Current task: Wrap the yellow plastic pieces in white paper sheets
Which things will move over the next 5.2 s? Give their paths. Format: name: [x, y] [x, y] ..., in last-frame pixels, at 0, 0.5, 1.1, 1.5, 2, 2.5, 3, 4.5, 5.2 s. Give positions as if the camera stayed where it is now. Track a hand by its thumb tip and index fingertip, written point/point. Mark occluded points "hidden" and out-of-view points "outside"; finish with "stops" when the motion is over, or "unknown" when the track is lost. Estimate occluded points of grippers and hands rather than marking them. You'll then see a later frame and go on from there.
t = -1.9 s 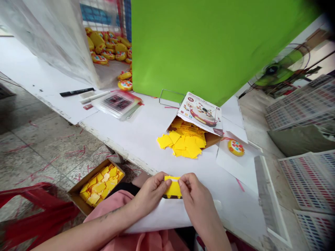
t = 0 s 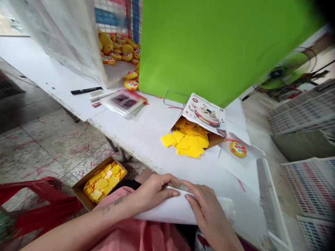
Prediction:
white paper sheet: [178, 208] [188, 200] [180, 201] [179, 200] [178, 198] [185, 194] [181, 205] [172, 213] [172, 212]
flat yellow plastic piece: hidden hidden hidden [195, 150] [195, 150] [195, 150] [192, 158] [177, 185] [178, 181]
left hand: [180, 194]/[180, 186] [179, 185]/[175, 188] [174, 176]/[174, 182] [174, 176]/[174, 182] [173, 175]/[172, 182] [175, 177]/[173, 182] [175, 179]/[178, 175] [176, 180]/[180, 182] [173, 177]/[178, 179]
right hand: [191, 195]/[183, 183] [197, 189]/[190, 182] [190, 182]/[182, 177] [187, 182]/[185, 176] [183, 180]/[183, 175] [196, 156]/[197, 149] [201, 158]/[203, 147] [184, 178]/[184, 180] [177, 178]/[182, 167]

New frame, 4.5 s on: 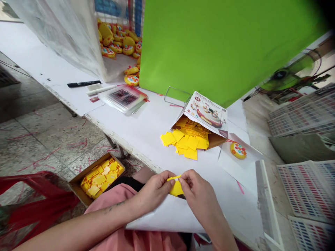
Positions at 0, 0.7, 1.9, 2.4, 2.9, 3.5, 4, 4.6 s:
white paper sheet: [170, 215] [170, 214] hidden hidden [185, 199] [183, 204] stops
right hand: [184, 179]/[183, 182] [177, 178]/[182, 168] unknown

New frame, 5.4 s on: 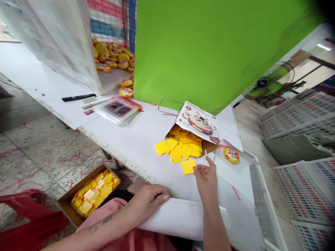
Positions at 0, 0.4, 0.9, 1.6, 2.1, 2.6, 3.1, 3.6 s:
white paper sheet: [179, 218] [176, 229] [174, 235] [171, 239] [171, 239] [169, 235] [168, 237] [167, 237]
flat yellow plastic piece: [188, 167] [176, 198] [175, 196] [174, 199] [173, 199] [172, 198] stops
left hand: [168, 196]/[168, 203] [174, 199]/[177, 187] [173, 194]/[171, 195] stops
right hand: [196, 166]/[208, 157] [181, 193]/[171, 170] [187, 195]/[185, 195] [183, 193]/[181, 198] [182, 192]/[181, 196] [180, 192]/[179, 194] [179, 193]/[179, 194] [177, 190]/[182, 176]

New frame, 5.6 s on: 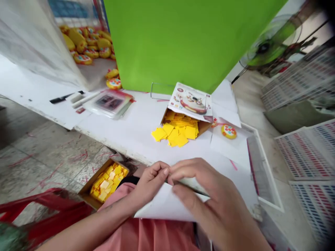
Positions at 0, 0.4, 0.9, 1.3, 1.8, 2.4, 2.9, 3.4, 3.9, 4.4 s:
white paper sheet: hidden [195, 183] [197, 175] [200, 175] [200, 175] [191, 173] [182, 174] [181, 177] [181, 185] [182, 182]
flat yellow plastic piece: hidden [180, 139] [180, 139] [180, 139] [180, 139] [180, 139] [178, 141] [177, 152] [179, 160] [178, 155]
right hand: [180, 195]/[175, 186] [215, 174]/[209, 174] [202, 158]/[198, 156] [182, 157]/[177, 153] [180, 158]/[178, 154] [184, 145]/[188, 137] [184, 142]/[192, 130] [187, 152]/[193, 142] [182, 153]/[178, 132] [188, 153]/[187, 154]

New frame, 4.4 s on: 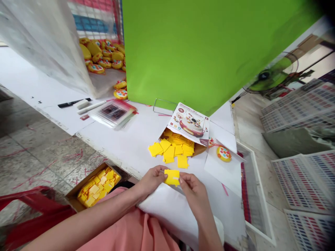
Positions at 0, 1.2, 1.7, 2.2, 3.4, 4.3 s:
white paper sheet: [173, 208] [170, 204] [171, 204] [172, 205] [179, 206] [180, 209]
flat yellow plastic piece: [172, 177] [170, 178] [169, 178] [170, 178] [180, 177] [180, 177]
left hand: [171, 175]/[170, 172] [170, 175]/[170, 172] [170, 175]/[169, 174] [170, 175]/[168, 174] [172, 185]/[173, 175] [169, 187]/[170, 183]
right hand: [182, 178]/[181, 177] [177, 174]/[175, 176] [176, 174]/[175, 176] [175, 173]/[177, 165] [181, 189]/[175, 183] [174, 187]/[173, 184]

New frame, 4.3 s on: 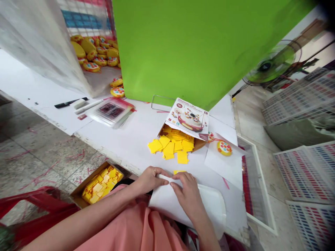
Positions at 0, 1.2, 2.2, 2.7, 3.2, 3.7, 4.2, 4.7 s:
white paper sheet: [181, 203] [180, 200] [174, 202] [173, 202] [172, 211] stops
flat yellow plastic piece: [179, 172] [179, 175] [176, 184] stops
flat yellow plastic piece: [183, 158] [183, 158] [175, 159] [174, 166] [171, 175] [169, 176] stops
left hand: [169, 183]/[170, 178] [170, 182]/[173, 177] [169, 177]/[168, 179] [167, 172]/[166, 168] [172, 176]/[173, 171] [171, 177]/[172, 173] [172, 177]/[173, 174] [173, 178]/[174, 175]
right hand: [174, 183]/[173, 180] [186, 169]/[187, 166] [179, 164]/[176, 149] [181, 164]/[185, 152] [181, 170]/[181, 167] [179, 172]/[177, 175] stops

